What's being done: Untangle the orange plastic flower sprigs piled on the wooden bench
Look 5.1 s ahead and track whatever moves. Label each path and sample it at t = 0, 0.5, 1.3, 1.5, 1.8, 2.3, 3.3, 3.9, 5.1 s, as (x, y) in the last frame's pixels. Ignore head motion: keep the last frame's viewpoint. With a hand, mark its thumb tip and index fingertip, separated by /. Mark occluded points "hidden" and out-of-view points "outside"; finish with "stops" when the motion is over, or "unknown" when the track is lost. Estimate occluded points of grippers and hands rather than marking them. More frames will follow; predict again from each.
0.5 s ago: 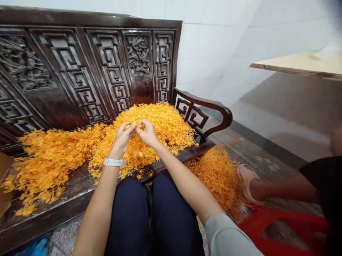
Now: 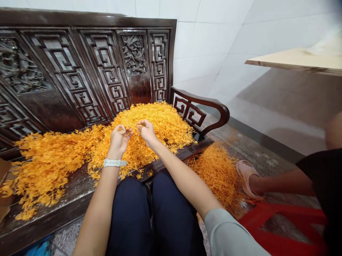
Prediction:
orange plastic flower sprig: (128, 131) (125, 122) (121, 123) (97, 127) (96, 134) (105, 131) (131, 129) (157, 133) (150, 144)
left hand: (128, 127)/(123, 129) (129, 126)/(126, 121) (120, 120)/(122, 122) (97, 126)/(97, 131) (94, 131)/(89, 139) (107, 125)/(105, 129) (130, 120)/(135, 126) (168, 133)/(163, 140) (161, 129)/(157, 136)
right hand: (138, 127)/(138, 124) (136, 124)/(132, 124) (131, 122)/(131, 126) (131, 117)/(129, 124) (120, 125)/(123, 131) (126, 125)/(124, 123) (166, 115)/(168, 125) (166, 113)/(170, 123) (167, 102)/(166, 115)

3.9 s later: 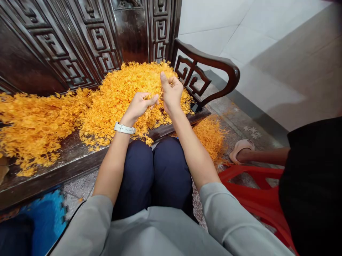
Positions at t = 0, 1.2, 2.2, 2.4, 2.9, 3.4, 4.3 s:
orange plastic flower sprig: (150, 97) (142, 109) (121, 116) (121, 118) (127, 114) (106, 101) (108, 93)
left hand: (163, 96)/(156, 106) (154, 87)/(149, 99) (122, 97)/(120, 107) (124, 97)/(122, 107) (135, 85)/(131, 103) (90, 73)/(100, 90) (101, 80)/(106, 84)
right hand: (163, 69)/(167, 85) (165, 49)/(162, 72) (162, 53)/(155, 63) (155, 58)/(149, 69) (142, 74)/(148, 84) (186, 89)/(165, 91) (152, 123)/(136, 120)

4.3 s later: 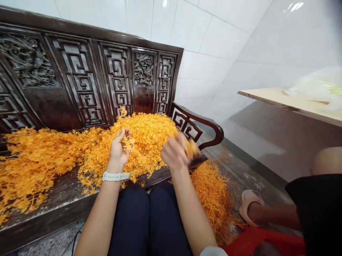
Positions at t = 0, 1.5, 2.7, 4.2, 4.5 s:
orange plastic flower sprig: (126, 139) (138, 147) (134, 131) (112, 133) (122, 138)
left hand: (124, 130)/(125, 132) (150, 145)/(145, 144) (143, 138)/(141, 135) (119, 129)/(120, 132) (125, 129)/(129, 129)
right hand: (168, 175)/(152, 169) (165, 128)/(163, 132) (148, 136)/(149, 134) (155, 131)/(152, 130) (133, 147)/(138, 148)

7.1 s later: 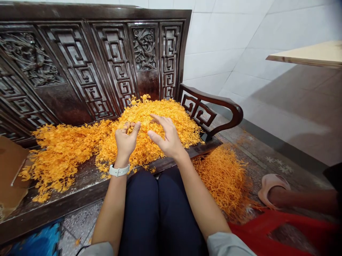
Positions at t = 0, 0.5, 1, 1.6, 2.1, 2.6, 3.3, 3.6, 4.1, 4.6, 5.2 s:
orange plastic flower sprig: (135, 121) (133, 125) (117, 129) (133, 137) (139, 141) (126, 142) (144, 153) (131, 150) (138, 159) (151, 164) (145, 144)
left hand: (140, 123)/(139, 128) (141, 124)/(139, 130) (125, 123)/(122, 131) (142, 136)/(135, 143) (146, 132)/(138, 146) (121, 131)/(118, 145) (144, 145)/(132, 155) (134, 137)/(130, 146) (144, 144)/(133, 157) (152, 154)/(141, 163) (140, 134)/(138, 145)
right hand: (145, 133)/(147, 116) (153, 126)/(152, 131) (222, 203)/(207, 195) (161, 116)/(158, 115) (167, 119)/(163, 121) outside/(239, 222) (145, 144)/(150, 148) outside/(279, 238) (164, 117)/(150, 128) (147, 145)/(147, 145) (180, 116)/(162, 128)

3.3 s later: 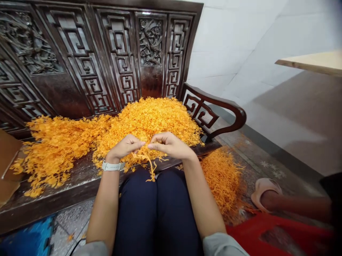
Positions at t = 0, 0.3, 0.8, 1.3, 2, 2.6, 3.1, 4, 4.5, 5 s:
orange plastic flower sprig: (144, 153) (131, 149) (138, 159) (152, 165) (146, 143) (155, 158) (119, 119) (149, 130) (152, 139) (138, 131)
left hand: (145, 144)/(132, 153) (134, 135)/(129, 144) (145, 144)/(133, 157) (153, 154)/(141, 163) (142, 132)/(138, 144) (151, 141)/(144, 152) (110, 116)/(122, 126) (147, 125)/(147, 127) (153, 125)/(153, 135) (134, 120)/(139, 123)
right hand: (146, 144)/(151, 148) outside/(287, 251) (167, 116)/(152, 127) (149, 145)/(148, 144) (185, 116)/(165, 127) (168, 168)/(176, 175) (215, 136)/(207, 154) (157, 132)/(157, 134) (156, 134)/(159, 142) (175, 142)/(159, 139)

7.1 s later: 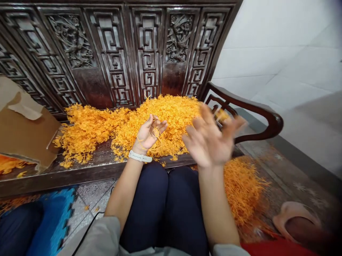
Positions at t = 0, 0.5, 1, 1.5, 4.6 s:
orange plastic flower sprig: (155, 131) (157, 124) (146, 123) (148, 132) (127, 129)
left hand: (152, 114)/(156, 118) (157, 114)/(161, 118) (145, 116)/(146, 117) (140, 119)/(142, 121) (124, 120)/(121, 121)
right hand: (183, 143)/(179, 135) (170, 135)/(167, 140) (214, 133)/(197, 130) (160, 149)/(160, 138) (204, 124)/(181, 118)

